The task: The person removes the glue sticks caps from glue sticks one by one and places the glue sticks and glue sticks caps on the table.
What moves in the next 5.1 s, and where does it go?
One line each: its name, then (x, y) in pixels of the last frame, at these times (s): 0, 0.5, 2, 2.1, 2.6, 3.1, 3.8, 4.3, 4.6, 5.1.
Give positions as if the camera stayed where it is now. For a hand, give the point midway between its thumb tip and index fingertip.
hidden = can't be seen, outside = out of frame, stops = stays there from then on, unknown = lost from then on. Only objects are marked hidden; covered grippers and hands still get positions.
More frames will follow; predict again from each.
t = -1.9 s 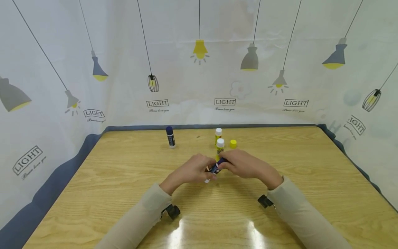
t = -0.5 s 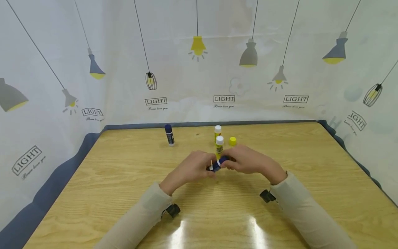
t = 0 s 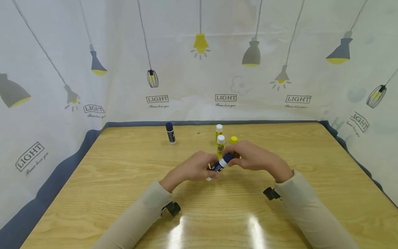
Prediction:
navy and white glue stick: (216, 169) (217, 169) (219, 162) stops
navy glue stick cap: (228, 158) (229, 157) (238, 149) (238, 149) (242, 153) (240, 160) (239, 164) stops
left hand: (219, 170) (220, 169) (222, 161) (223, 161) (225, 162) (215, 160) (166, 120) (172, 127) (174, 130) (175, 132)
right hand: (223, 161) (224, 157) (236, 149) (236, 148) (239, 152) (237, 159) (238, 163) stops

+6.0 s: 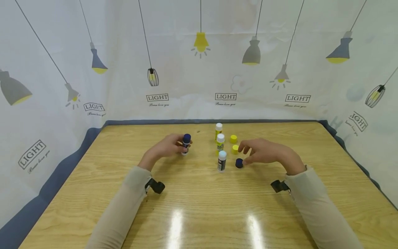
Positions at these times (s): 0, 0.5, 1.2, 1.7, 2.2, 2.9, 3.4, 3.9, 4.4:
navy and white glue stick: (185, 147) (193, 160) (206, 172) (211, 178) (214, 180) (217, 182) stops
navy glue stick cap: (187, 138) (198, 151) (214, 164) (221, 169) (225, 170) (229, 172) stops
left hand: (191, 145) (198, 159) (209, 173) (216, 178) (219, 179) (222, 181) stops
right hand: (239, 156) (235, 155) (226, 159) (225, 169) (225, 170) (228, 176) stops

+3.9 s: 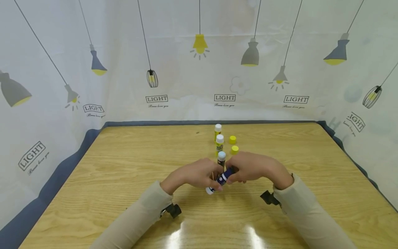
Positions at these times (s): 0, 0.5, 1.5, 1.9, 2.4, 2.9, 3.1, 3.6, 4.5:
right hand: (227, 178) (228, 176) (228, 174) (228, 173) (229, 173) (228, 173) (228, 174) (228, 173) (230, 169)

